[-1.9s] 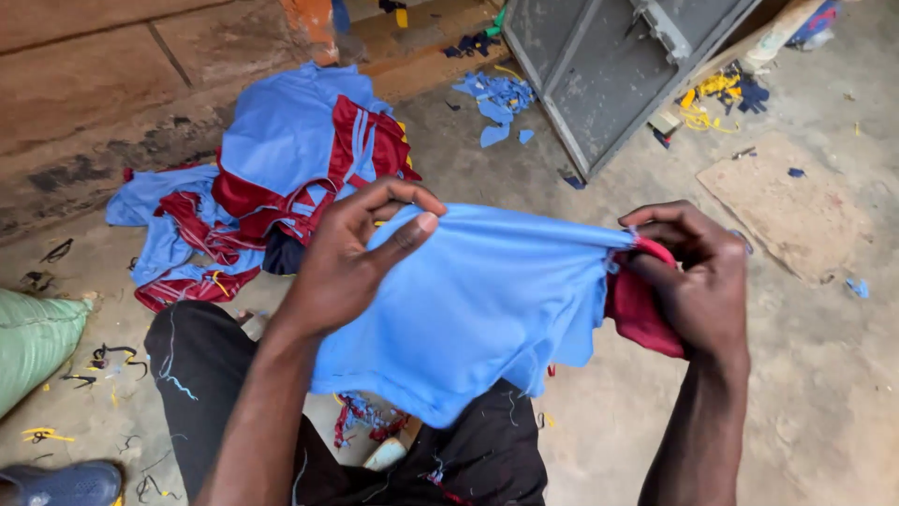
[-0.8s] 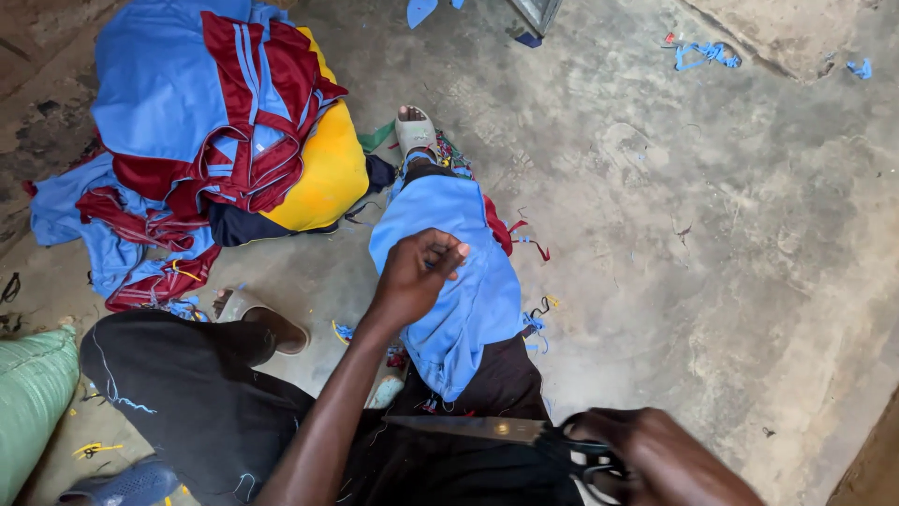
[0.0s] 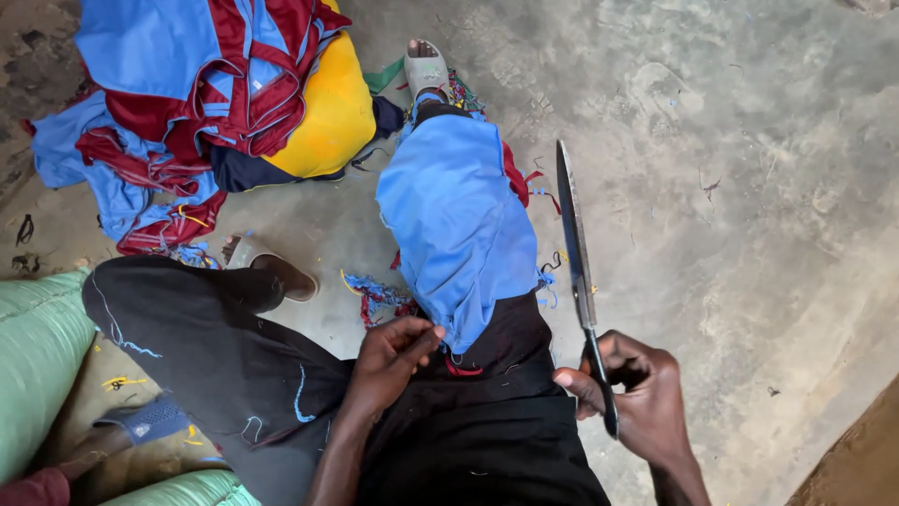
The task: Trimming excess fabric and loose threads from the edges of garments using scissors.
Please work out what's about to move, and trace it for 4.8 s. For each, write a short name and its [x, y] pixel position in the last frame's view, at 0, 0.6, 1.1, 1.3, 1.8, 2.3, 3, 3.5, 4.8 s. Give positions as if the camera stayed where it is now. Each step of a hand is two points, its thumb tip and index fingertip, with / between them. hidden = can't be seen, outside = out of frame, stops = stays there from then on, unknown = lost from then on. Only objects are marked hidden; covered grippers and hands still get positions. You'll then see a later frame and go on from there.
light blue jersey with maroon sleeves: [457, 225] [430, 214] [424, 212] [421, 216] [414, 219] [420, 221] [424, 224] stops
large black-handled tailor's scissors: [586, 306] [552, 350] [542, 341] [534, 354] [520, 347] [517, 352] [511, 345] stops
left hand: [435, 332]/[438, 339] [413, 299]/[382, 256] [426, 311]/[391, 257] [402, 288]/[391, 259] [426, 306]/[388, 224] [426, 305]/[386, 219] [411, 279]/[400, 228] [435, 311]/[392, 214] [425, 300]/[387, 216]
right hand: [568, 377]/[591, 375] [592, 420]/[601, 389] [574, 418]/[579, 389] [546, 416]/[570, 410] [521, 408]/[558, 403] [520, 407]/[551, 415] [511, 406]/[550, 416] [503, 407]/[551, 419] [499, 422]/[545, 414]

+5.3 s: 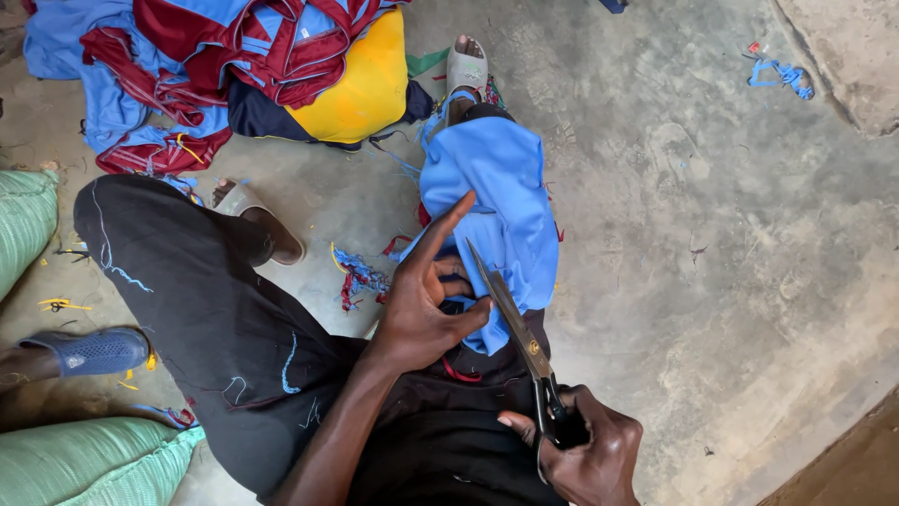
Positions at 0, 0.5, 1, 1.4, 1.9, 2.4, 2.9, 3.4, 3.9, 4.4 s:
large black-handled tailor's scissors: [532, 349] [531, 352] [530, 342] [529, 348] [531, 344] [531, 344] [543, 355] [528, 335] [551, 348] [550, 346]
left hand: [486, 311]/[468, 200] [467, 278]/[466, 202] [488, 311]/[459, 199] [465, 262]/[460, 198] [485, 303]/[457, 191] [460, 262]/[456, 190] [479, 302]/[443, 147] [484, 317]/[457, 177] [461, 275]/[449, 189] [396, 217]/[400, 139]
right hand: [510, 414]/[558, 429] [512, 410]/[560, 426] [508, 405]/[553, 419] [518, 406]/[557, 422] [511, 405]/[558, 422] [513, 404]/[561, 418] [509, 412]/[556, 425] [503, 399]/[547, 422] [531, 408]/[567, 417] [533, 405]/[566, 419]

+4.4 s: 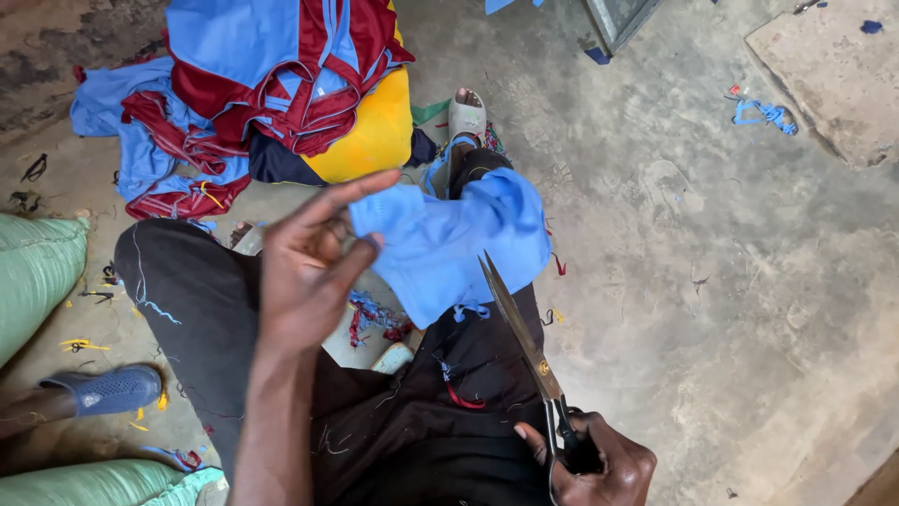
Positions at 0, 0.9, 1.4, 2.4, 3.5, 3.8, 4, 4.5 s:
light blue jersey with maroon sleeves: [466, 242] [467, 241] [470, 237] [485, 237] [480, 242] [485, 239] [484, 240] [479, 243]
large black-handled tailor's scissors: [542, 370] [510, 376] [512, 373] [514, 364] stops
left hand: [388, 251]/[389, 183] [434, 295]/[428, 215] [449, 310]/[431, 219] [464, 311]/[450, 220] [459, 299]/[438, 219] [470, 314]/[449, 221] [458, 291]/[453, 230] [465, 314]/[447, 219]
right hand: [529, 429]/[561, 442] [497, 439]/[537, 443] [495, 439]/[535, 453] [484, 441]/[538, 446] [491, 434]/[532, 443] [487, 426]/[530, 446] [491, 428]/[531, 448] [496, 426]/[535, 445]

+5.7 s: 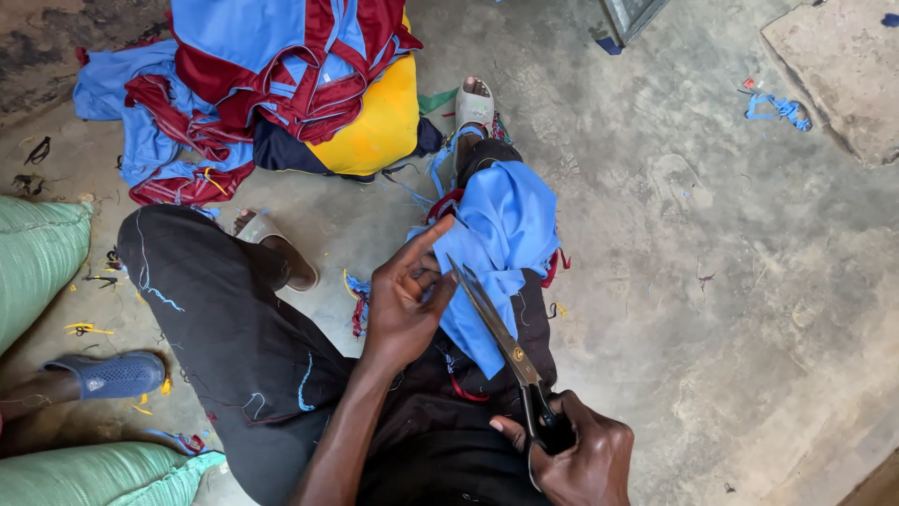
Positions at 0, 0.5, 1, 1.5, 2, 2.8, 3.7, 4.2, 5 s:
light blue jersey with maroon sleeves: [494, 250] [517, 225] [507, 216] [495, 218] [500, 223] [499, 225] [522, 235] stops
large black-handled tailor's scissors: [517, 356] [519, 338] [520, 346] [519, 349] [519, 340] [473, 380] [590, 335] [567, 342] [565, 347]
left hand: [458, 287]/[453, 220] [447, 274]/[423, 146] [476, 297]/[458, 197] [470, 294]/[451, 199] [478, 320]/[448, 203] [442, 231]/[451, 211] [505, 223]/[504, 188] [486, 228]/[487, 218] [497, 252]/[487, 208]
right hand: [502, 419]/[553, 438] [501, 399]/[549, 419] [504, 418]/[546, 432] [500, 418]/[540, 432] [505, 404]/[540, 420] [526, 458]/[526, 438] [583, 403]/[598, 399] [584, 428]/[604, 395] [580, 431]/[593, 405]

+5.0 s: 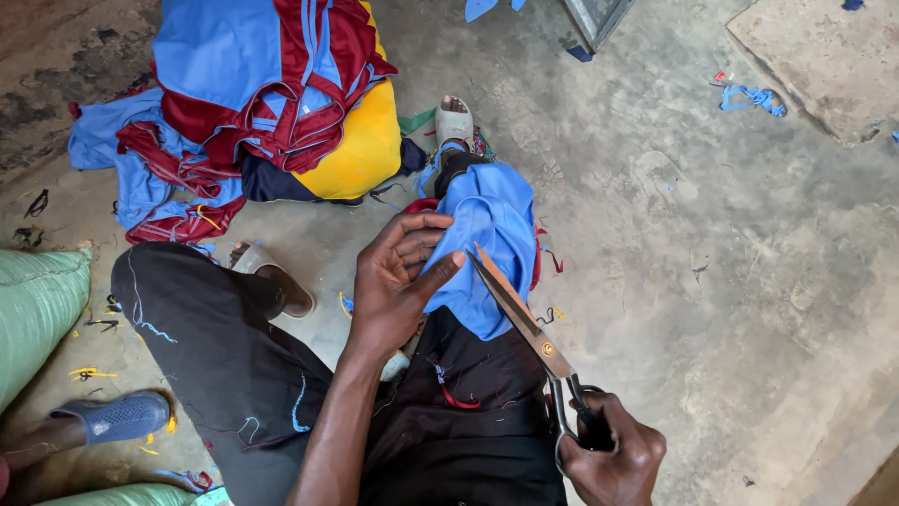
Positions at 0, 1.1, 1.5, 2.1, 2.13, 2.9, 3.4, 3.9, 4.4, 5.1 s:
light blue jersey with maroon sleeves: [485, 242] [483, 297] [479, 328] [477, 328] [476, 328] [468, 326] [462, 323] [489, 257] [494, 278] [465, 227]
large black-handled tailor's scissors: [548, 350] [610, 332] [565, 325] [541, 353] [536, 353] [527, 337] [539, 319] [790, 262] [741, 331] [625, 320]
left hand: [464, 265]/[451, 225] [462, 409]/[468, 396] [458, 339]/[462, 315] [489, 240]/[490, 234] [489, 240]/[490, 234] [472, 245]/[471, 240] [429, 232]/[421, 220] [316, 157]/[316, 152] [404, 244]/[378, 240] [436, 275]/[436, 301]
right hand: [570, 432]/[580, 405] [582, 387]/[597, 396] [542, 368]/[557, 384] [564, 422]/[556, 431] [560, 422]/[553, 432] [533, 394]/[542, 420] [508, 374]/[528, 388] [683, 317]/[711, 326] [710, 406]/[724, 403] [590, 382]/[605, 394]

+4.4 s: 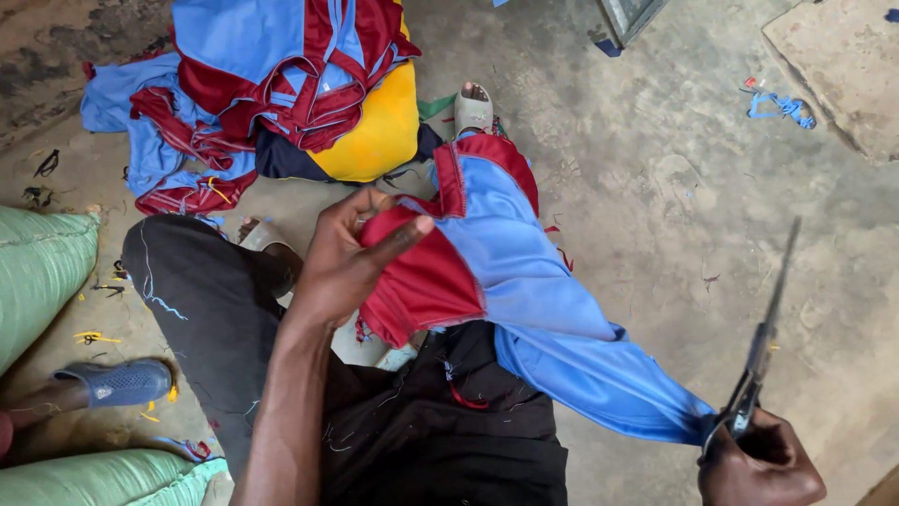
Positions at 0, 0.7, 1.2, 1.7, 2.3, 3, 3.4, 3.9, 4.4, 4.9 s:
light blue jersey with maroon sleeves: [513, 274] [485, 218] [483, 223] stops
large black-handled tailor's scissors: [761, 349] [643, 328] [571, 336] [534, 354] [540, 354] [534, 355] [539, 350] [542, 353] [522, 359] [528, 359]
left hand: [426, 231]/[399, 226] [452, 265]/[449, 291] [438, 249]/[433, 231] [446, 273]/[439, 228] [451, 282]/[446, 241] [452, 270]/[455, 263] [432, 266]/[434, 261] [442, 286]/[429, 246] [446, 285]/[426, 225] [453, 287]/[435, 217]
right hand: [720, 422]/[735, 420] [600, 387]/[615, 401] [550, 403]/[571, 412] [556, 433]/[571, 403] [554, 433]/[566, 412] [555, 435]/[569, 403] [541, 411]/[560, 412] [525, 418]/[560, 428] [518, 420]/[555, 418] [517, 419]/[557, 419]

